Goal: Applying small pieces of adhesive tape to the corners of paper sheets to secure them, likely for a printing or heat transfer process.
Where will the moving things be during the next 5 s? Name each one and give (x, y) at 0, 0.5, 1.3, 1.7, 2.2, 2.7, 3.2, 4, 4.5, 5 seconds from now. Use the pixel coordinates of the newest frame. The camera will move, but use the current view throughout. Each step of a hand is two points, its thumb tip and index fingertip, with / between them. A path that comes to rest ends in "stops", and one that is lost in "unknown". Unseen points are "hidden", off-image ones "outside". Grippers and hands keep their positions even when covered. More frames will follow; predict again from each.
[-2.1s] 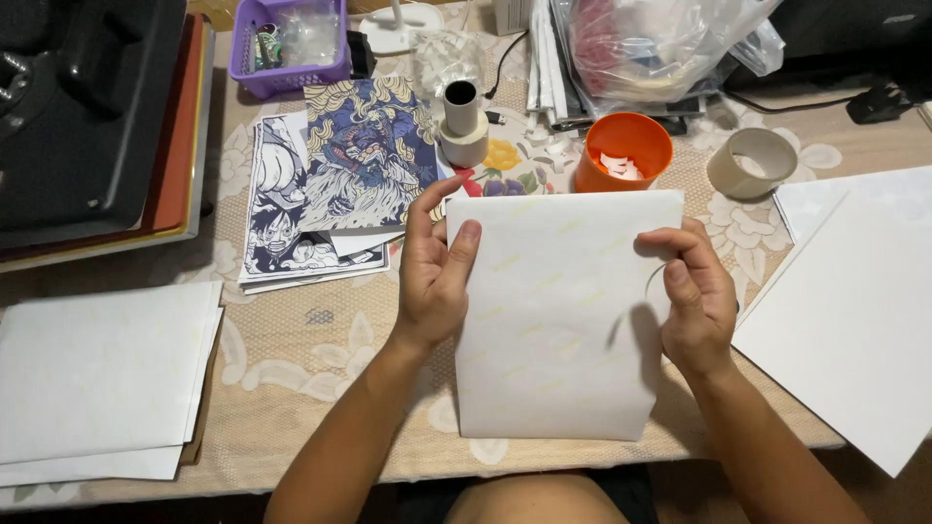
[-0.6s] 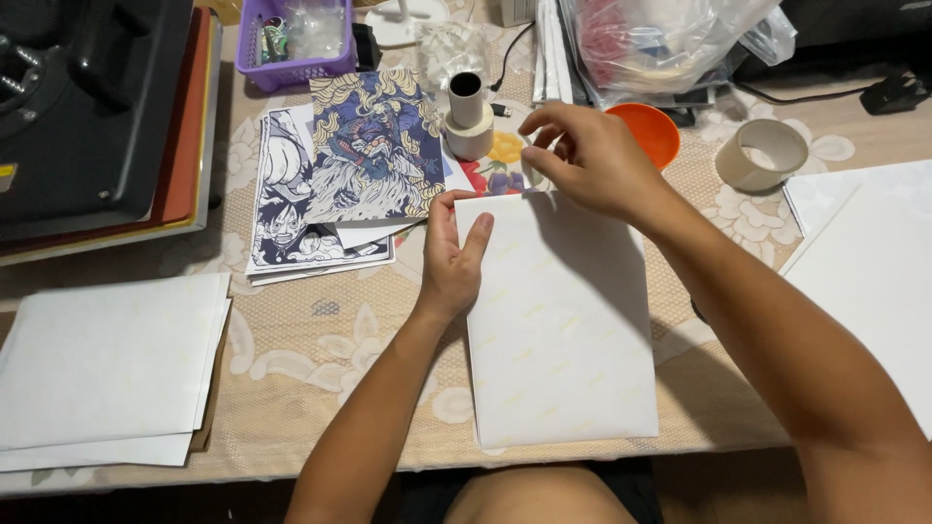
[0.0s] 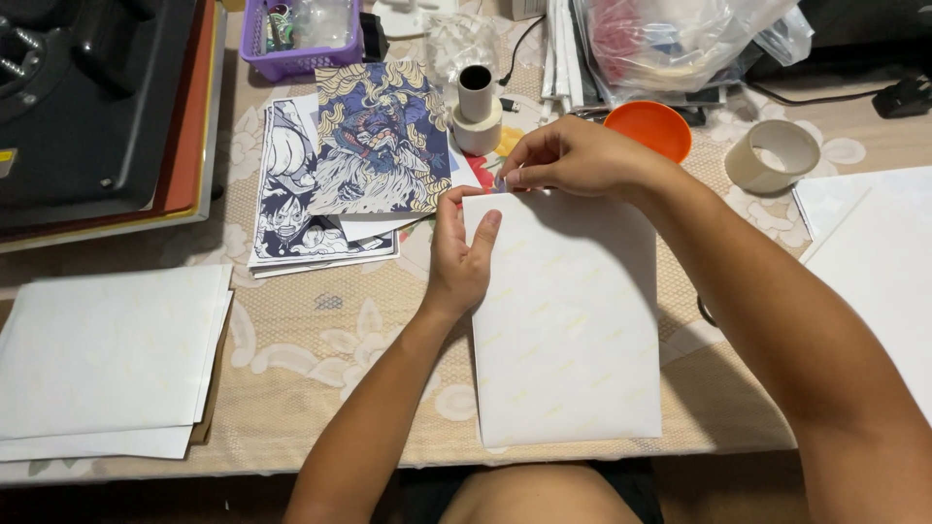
white transfer paper sheets with yellow watermarks: (564, 314) (562, 316) (563, 316) (563, 316) (563, 314) (561, 313) (542, 318) stops
small strip of white adhesive tape: (502, 183) (515, 187) (518, 182) (522, 175) hidden hidden hidden hidden hidden hidden
left hand: (493, 208)/(481, 191) (491, 209)/(480, 193) (490, 209)/(479, 193) (491, 210)/(479, 194) (494, 210)/(481, 193) (488, 206)/(476, 189) (476, 226)/(446, 205) (461, 232)/(428, 215) (464, 222)/(443, 214) (515, 235)/(500, 224)
right hand: (510, 182)/(507, 182) (514, 181)/(512, 184) (527, 177)/(519, 180) (522, 172)/(513, 172) (532, 214)/(508, 173) (525, 193)/(507, 171) (661, 124)/(642, 118) (646, 156)/(642, 148) (633, 142)/(635, 129) (631, 151)/(650, 131)

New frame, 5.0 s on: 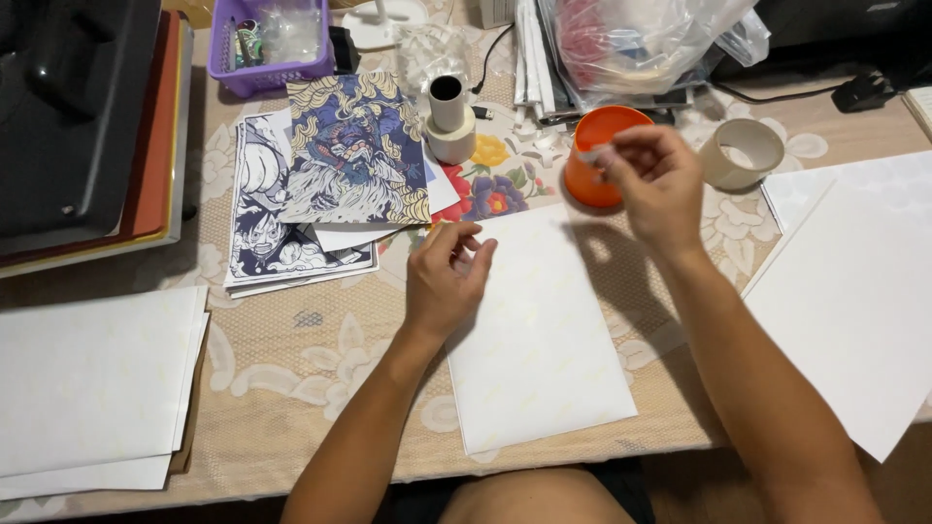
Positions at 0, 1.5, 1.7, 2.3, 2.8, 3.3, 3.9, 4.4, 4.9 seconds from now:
small strip of white adhesive tape: (591, 154) (526, 269) (526, 269) (527, 269) (523, 270) (596, 214) (609, 195) (617, 188) (622, 186)
left hand: (495, 243)/(479, 233) (518, 274)/(504, 253) (518, 275)/(502, 253) (518, 271)/(496, 248) (521, 272)/(490, 254) (500, 227)/(490, 215) (511, 156)/(507, 148) (513, 275)/(501, 220) (510, 275)/(504, 209)
right hand: (604, 155)/(621, 136) (534, 270)/(529, 257) (534, 269)/(532, 257) (535, 268)/(531, 260) (527, 276)/(526, 262) (617, 203)/(604, 208) (618, 192)/(588, 215) (624, 183)/(585, 213) (631, 182)/(591, 206)

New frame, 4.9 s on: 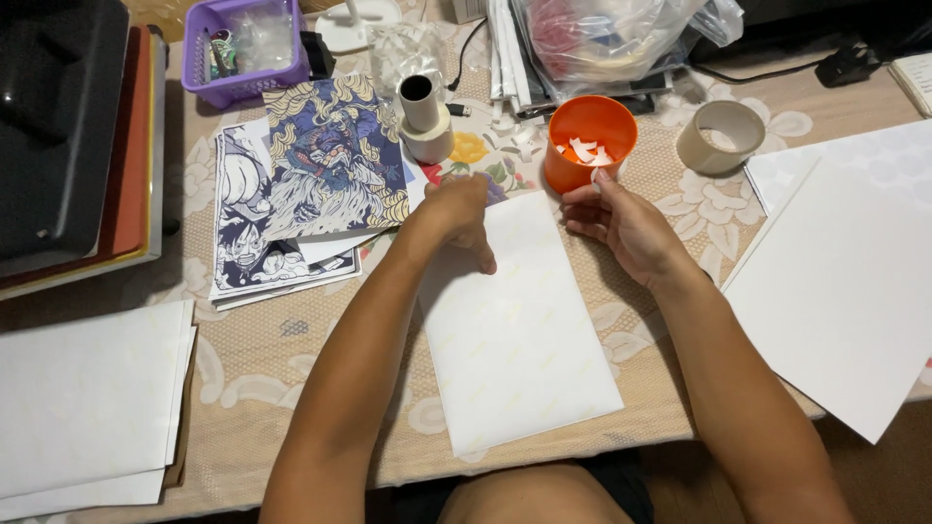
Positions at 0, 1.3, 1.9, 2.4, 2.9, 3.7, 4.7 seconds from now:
white transfer paper sheets with yellow watermarks: (514, 320) (517, 309) (518, 304) (518, 302) (519, 306) (520, 302) (465, 225)
small strip of white adhesive tape: (596, 176) (545, 148) (533, 166) (536, 158) hidden hidden hidden
left hand: (488, 272)/(481, 205) (513, 221)/(513, 203) (513, 214)/(512, 187) (506, 213)/(504, 184) (506, 209)/(506, 181) (464, 206)/(464, 182) (365, 147)/(357, 131)
right hand: (603, 172)/(567, 198) (541, 124)/(543, 123) (531, 162)/(527, 151) (542, 131)/(530, 145) (530, 181)/(515, 140) (536, 185)/(522, 153) (576, 289)/(560, 257)

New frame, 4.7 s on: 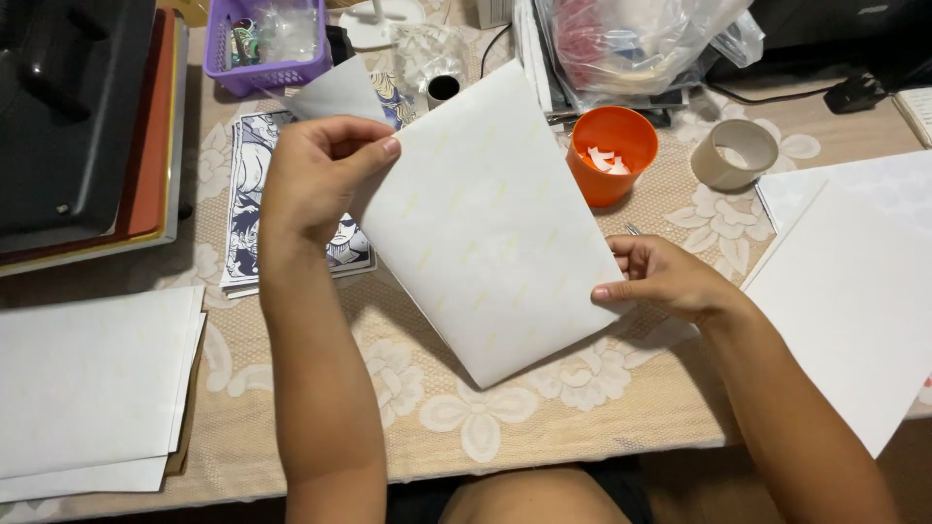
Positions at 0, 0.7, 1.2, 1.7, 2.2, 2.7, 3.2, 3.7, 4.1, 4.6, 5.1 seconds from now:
white transfer paper sheets with yellow watermarks: (489, 227) (518, 263) (538, 316) (525, 324) (521, 324) (527, 331) stops
small strip of white adhesive tape: hidden hidden hidden hidden hidden hidden hidden (593, 157) (568, 172) (526, 251) (519, 254)
left hand: (398, 145)/(390, 128) (416, 337)/(404, 291) (414, 392)/(434, 335) (455, 248)/(445, 233) (448, 250)/(427, 222) (447, 253)/(426, 225) (450, 250)/(428, 223) (458, 252)/(425, 227) (510, 239)/(494, 209) (512, 251)/(519, 250) (511, 255)/(515, 255)
right hand: (593, 296)/(576, 264) (610, 234)/(610, 186) (557, 215)/(507, 180) (512, 215)/(482, 180) (605, 171)/(597, 162) (612, 163)/(604, 158) (623, 138)/(615, 158) (597, 166)/(626, 153) (580, 181)/(579, 171) (535, 254)/(527, 241) (528, 256)/(523, 237)

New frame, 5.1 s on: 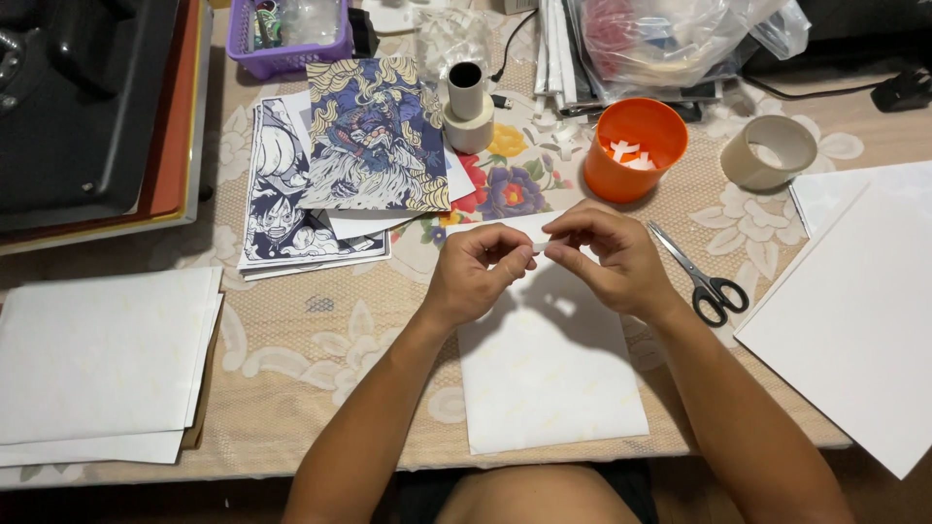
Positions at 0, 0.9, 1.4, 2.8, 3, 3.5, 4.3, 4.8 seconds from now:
small strip of white adhesive tape: (539, 249) (533, 258) (533, 248) (531, 262) stops
left hand: (530, 250)/(535, 250) (523, 245)/(527, 252) (525, 241)/(532, 235) (531, 263)/(533, 259) (528, 259)/(531, 258) (528, 265)/(530, 262) stops
right hand: (548, 251)/(544, 232) (545, 281)/(543, 286) (541, 263)/(546, 238) (547, 255)/(540, 265) stops

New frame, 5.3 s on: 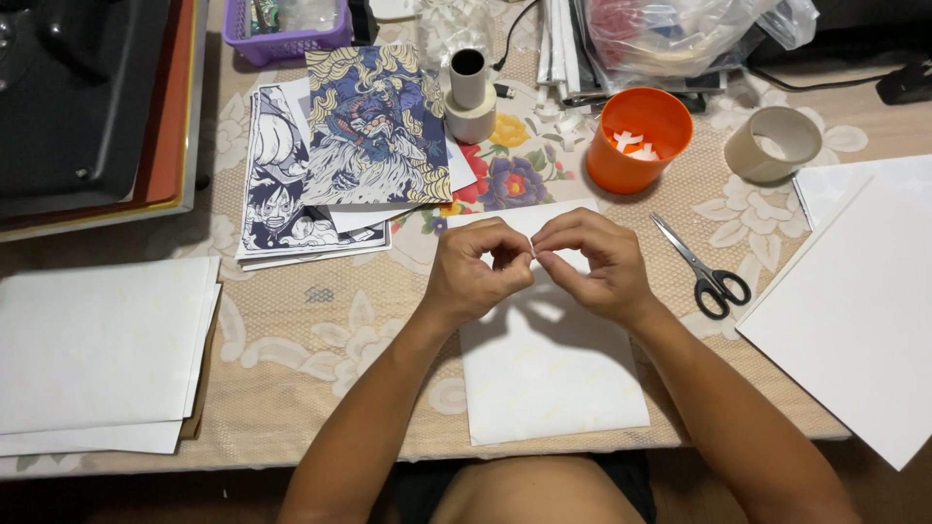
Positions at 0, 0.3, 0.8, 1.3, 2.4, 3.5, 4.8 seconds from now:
white transfer paper sheets with yellow watermarks: (548, 319) (548, 319) (548, 319) (553, 322) (550, 325) (589, 262) (569, 263)
small strip of white adhesive tape: (533, 252) (599, 206) (623, 182) (625, 173) (621, 175) (679, 173) (605, 166)
left hand: (536, 256)/(533, 257) (518, 242)/(517, 242) (530, 109)/(537, 104) (518, 258)/(511, 199) (528, 265)/(515, 213) (482, 177)/(483, 149) (488, 180)/(484, 163)
right hand: (538, 254)/(537, 250) (621, 187)/(613, 193) (636, 177)/(606, 216) (634, 169)/(607, 199) (630, 170)/(605, 196) (705, 155)/(652, 148) (622, 139)/(628, 121)

